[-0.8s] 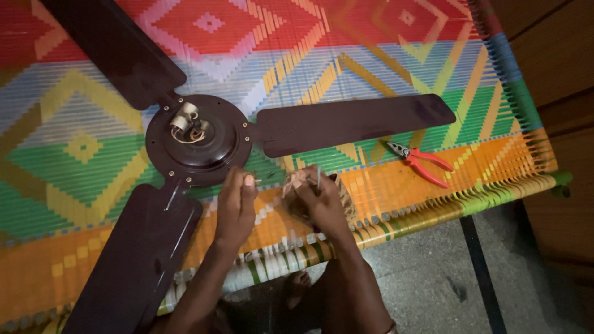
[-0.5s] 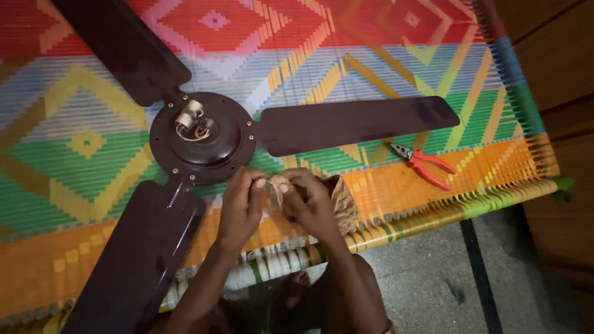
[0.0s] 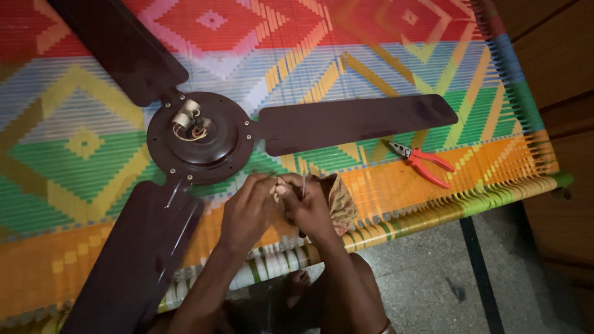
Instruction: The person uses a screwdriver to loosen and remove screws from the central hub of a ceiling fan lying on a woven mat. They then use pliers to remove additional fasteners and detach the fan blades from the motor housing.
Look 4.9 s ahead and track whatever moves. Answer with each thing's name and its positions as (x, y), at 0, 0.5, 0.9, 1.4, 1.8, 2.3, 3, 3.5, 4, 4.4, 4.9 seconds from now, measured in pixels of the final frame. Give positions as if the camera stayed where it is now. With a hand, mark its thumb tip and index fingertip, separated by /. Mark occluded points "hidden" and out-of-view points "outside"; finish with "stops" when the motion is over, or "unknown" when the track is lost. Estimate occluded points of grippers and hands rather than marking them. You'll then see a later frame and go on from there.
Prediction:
brown patterned cloth: (332, 199) (329, 189) (363, 181) (355, 188) (355, 188) (352, 190) (348, 191) stops
black-handled screwdriver: (303, 195) (311, 189) (318, 184) (325, 179) (326, 183) (322, 195) (320, 195) (319, 194) hidden hidden hidden
small metal screw: (256, 173) (256, 173) (256, 173) (270, 178) (281, 181) (285, 181) (298, 184) (291, 184) (287, 185) stops
left hand: (271, 191)/(274, 179) (246, 183)/(243, 180) (248, 184)/(247, 172) (244, 182)/(242, 179) (269, 189)/(272, 178) (277, 187)/(279, 176) (286, 193)/(293, 182) (285, 189)/(286, 182) (285, 186)/(287, 189) (283, 185)/(286, 185) (288, 190)/(288, 181)
right hand: (278, 187)/(272, 186) (337, 172)/(335, 165) (365, 154)/(369, 149) (301, 177)/(301, 165) (299, 180)/(294, 167) (292, 187)/(288, 175) (301, 174)/(297, 181) (297, 184)/(293, 178) (292, 187)/(289, 181) (287, 187)/(296, 192) (293, 184)/(291, 189)

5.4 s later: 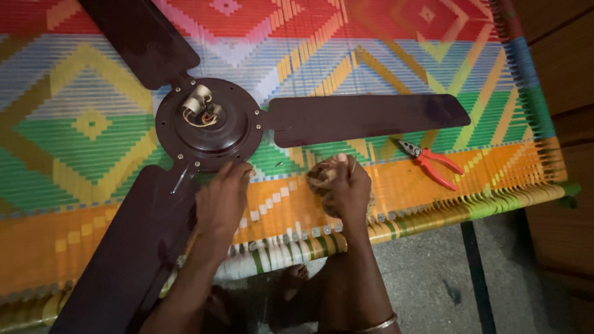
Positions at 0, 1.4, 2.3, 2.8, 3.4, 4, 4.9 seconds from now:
brown patterned cloth: (329, 182) (352, 187) (354, 188) (351, 188) stops
black-handled screwdriver: (349, 173) (328, 186) (327, 190) hidden hidden (332, 194) hidden
small metal screw: (278, 164) hidden (288, 169) (287, 174) (297, 170) (285, 168) (295, 170)
left hand: (248, 175)/(248, 170) (266, 181)/(273, 165) (283, 169)/(287, 163) (285, 171)/(290, 167) (294, 179)/(296, 166) (283, 174)/(282, 165) (291, 181)/(291, 170)
right hand: (340, 158)/(332, 163) (307, 174)/(300, 166) (302, 171)/(295, 158) (290, 178)/(289, 165) (303, 166)/(300, 171) (329, 161)/(313, 170) (299, 170)/(294, 165)

